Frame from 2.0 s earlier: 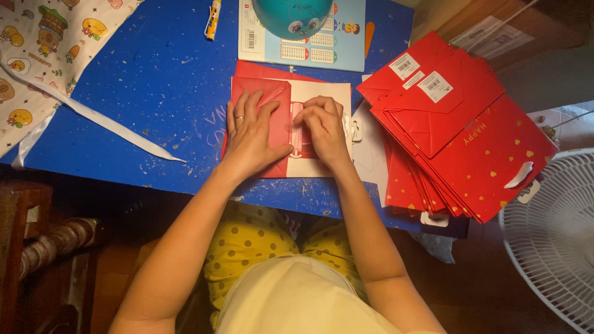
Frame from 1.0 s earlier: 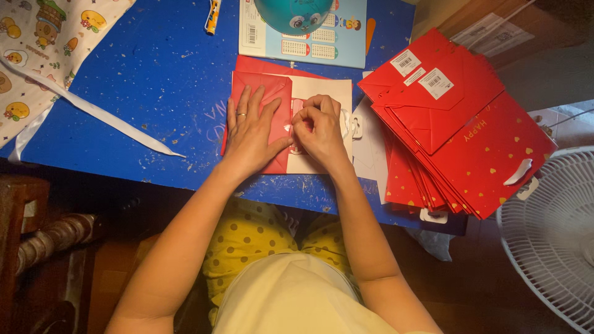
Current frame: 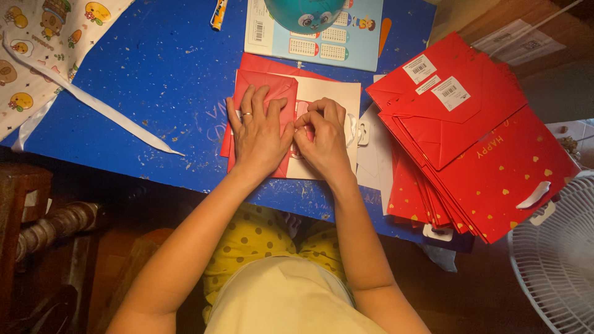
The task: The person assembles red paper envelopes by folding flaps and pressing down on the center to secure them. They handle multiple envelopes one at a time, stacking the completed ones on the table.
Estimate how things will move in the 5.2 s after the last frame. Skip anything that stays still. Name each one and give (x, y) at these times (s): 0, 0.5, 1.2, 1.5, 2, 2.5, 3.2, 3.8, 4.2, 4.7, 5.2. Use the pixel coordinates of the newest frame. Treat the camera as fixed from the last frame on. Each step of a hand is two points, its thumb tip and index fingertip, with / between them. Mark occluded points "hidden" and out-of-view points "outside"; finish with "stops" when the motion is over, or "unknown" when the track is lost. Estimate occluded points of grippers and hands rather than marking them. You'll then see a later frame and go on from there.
left hand: (291, 127)/(283, 101) (290, 124)/(281, 105) (274, 130)/(274, 113) (272, 132)/(272, 113) (271, 131)/(273, 114) (272, 133)/(273, 113) (274, 136)/(273, 114) (277, 134)/(275, 109) (277, 133)/(275, 111) (278, 130)/(276, 109) (264, 131)/(273, 107)
right hand: (299, 130)/(300, 125) (306, 134)/(300, 128) (281, 132)/(310, 93) (279, 132)/(303, 94) (290, 124)/(309, 92) (293, 123)/(304, 93) (293, 126)/(301, 99) (284, 137)/(297, 100) (303, 130)/(306, 99) (282, 132)/(301, 103) (299, 144)/(306, 116)

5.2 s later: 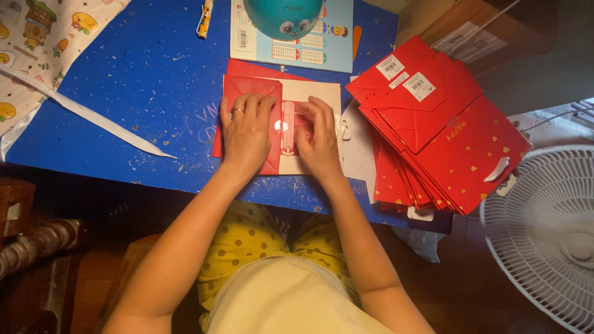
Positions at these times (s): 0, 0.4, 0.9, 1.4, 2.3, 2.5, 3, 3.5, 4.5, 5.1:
cream and red gift bag with pink picture: (282, 125) (283, 126) (284, 119) (551, 148) (435, 129) stops
left hand: (263, 121)/(271, 97) (265, 124)/(269, 107) (180, 78)/(182, 69) (263, 121)/(271, 118) (247, 114)/(253, 99) (256, 120)/(262, 115) (257, 116)/(263, 112) (257, 114)/(265, 110) (256, 116)/(266, 109) (257, 121)/(265, 110)
right hand: (297, 131)/(303, 104) (279, 184)/(281, 142) (301, 163)/(296, 153) (542, 256)/(540, 232) (320, 87)/(313, 76) (312, 39)/(315, 26) (309, 16)/(310, 1) (305, 10)/(310, 7) (310, 14)/(311, 12) (305, 38)/(309, 36)

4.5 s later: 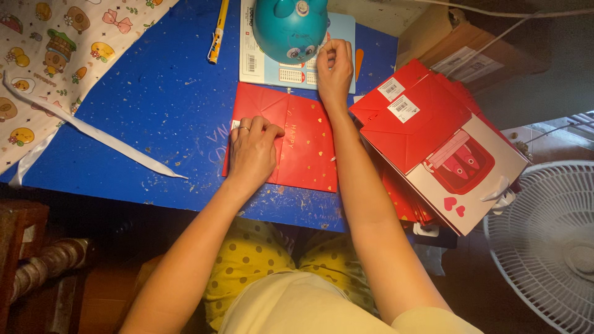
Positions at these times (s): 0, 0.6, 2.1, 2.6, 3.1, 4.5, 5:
left hand: (272, 141)/(281, 134) (272, 145)/(279, 135) (259, 144)/(267, 117) (265, 146)/(275, 123) (279, 154)/(290, 131) (277, 161)/(277, 133) (277, 159)/(279, 131)
right hand: (322, 45)/(323, 43) (318, 67)/(321, 65) (302, 135)/(302, 119) (300, 135)/(301, 118) (299, 133)/(302, 117) (292, 119)/(295, 99) (307, 132)/(299, 117)

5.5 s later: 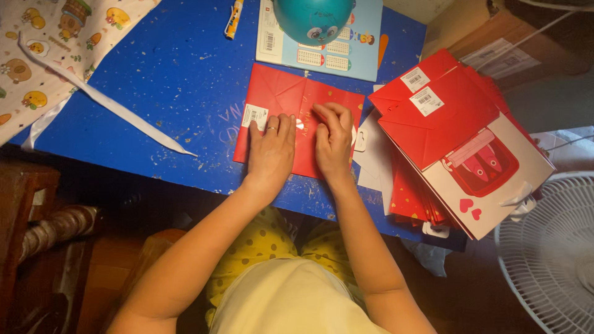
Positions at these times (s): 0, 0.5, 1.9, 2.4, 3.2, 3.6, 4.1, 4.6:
left hand: (288, 143)/(290, 114) (285, 143)/(284, 114) (286, 145)/(285, 115) (286, 145)/(284, 115) (289, 145)/(301, 114) (289, 148)/(299, 122) (290, 154)/(299, 146) (289, 151)/(295, 147)
right hand: (324, 125)/(316, 108) (292, 117)/(321, 88) (302, 120)/(321, 90) (299, 130)/(321, 87) (325, 126)/(333, 94) (324, 128)/(331, 94) (304, 127)/(321, 94) (299, 129)/(320, 92)

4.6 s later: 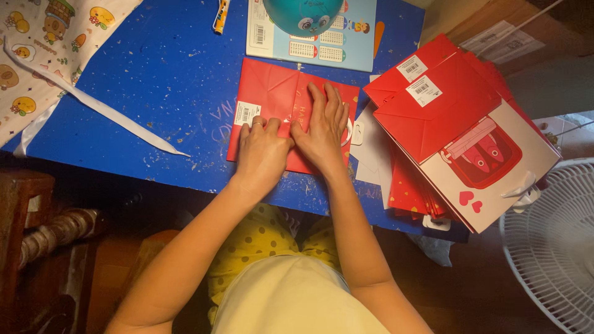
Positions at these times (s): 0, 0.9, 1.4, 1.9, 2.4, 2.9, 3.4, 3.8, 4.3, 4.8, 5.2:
red gift bag with gold hearts: (293, 118) (291, 122) (292, 125) (292, 127) (288, 129) (287, 131) (282, 128) (282, 128) (267, 127) (253, 144) (363, 153)
left hand: (284, 148)/(290, 143) (283, 155)/(282, 153) (280, 157)/(283, 151) (271, 144)/(277, 138) (268, 144)/(257, 112) (269, 147)/(258, 118) (294, 164)/(256, 117) (279, 159)/(244, 109) (261, 161)/(238, 104) (281, 213)/(276, 153) (367, 212)/(413, 199)
right hand: (294, 123)/(313, 84) (295, 121)/(317, 88) (296, 119)/(314, 90) (305, 123)/(317, 95) (289, 166)/(304, 135) (288, 190)/(298, 165) (324, 195)/(351, 173) (321, 186)/(343, 162) (316, 181)/(335, 160) (311, 183)/(311, 171) (447, 249)/(450, 234)

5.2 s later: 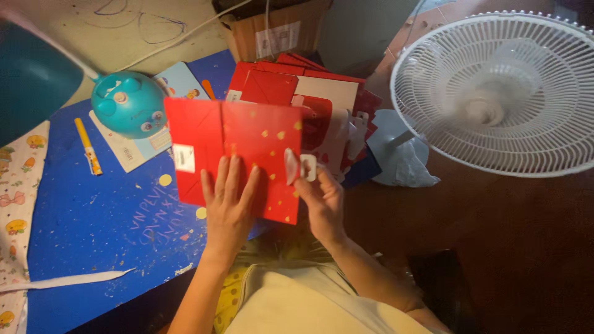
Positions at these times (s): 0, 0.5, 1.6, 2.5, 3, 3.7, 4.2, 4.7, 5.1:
red gift bag with gold hearts: (235, 159) (298, 118) hidden hidden hidden hidden hidden hidden hidden
stack of folded red gift bags: (292, 65) (292, 65) (201, 159) (195, 150) (184, 149) (184, 151) (183, 150) (194, 146) (193, 149)
left hand: (252, 195)/(255, 167) (316, 178)/(316, 115) (169, 206)/(138, 184) (163, 197)/(92, 184) (167, 200)/(59, 191) (101, 182)/(97, 171) (113, 191)/(109, 175) (142, 193)/(142, 178) (141, 195)/(132, 195)
right hand: (299, 180)/(297, 169) (360, 149)/(373, 126) (215, 168)/(220, 119) (192, 175)/(216, 104) (183, 188)/(151, 139) (179, 196)/(167, 148) (186, 193)/(160, 163) (186, 187)/(174, 176) (192, 178)/(181, 175)

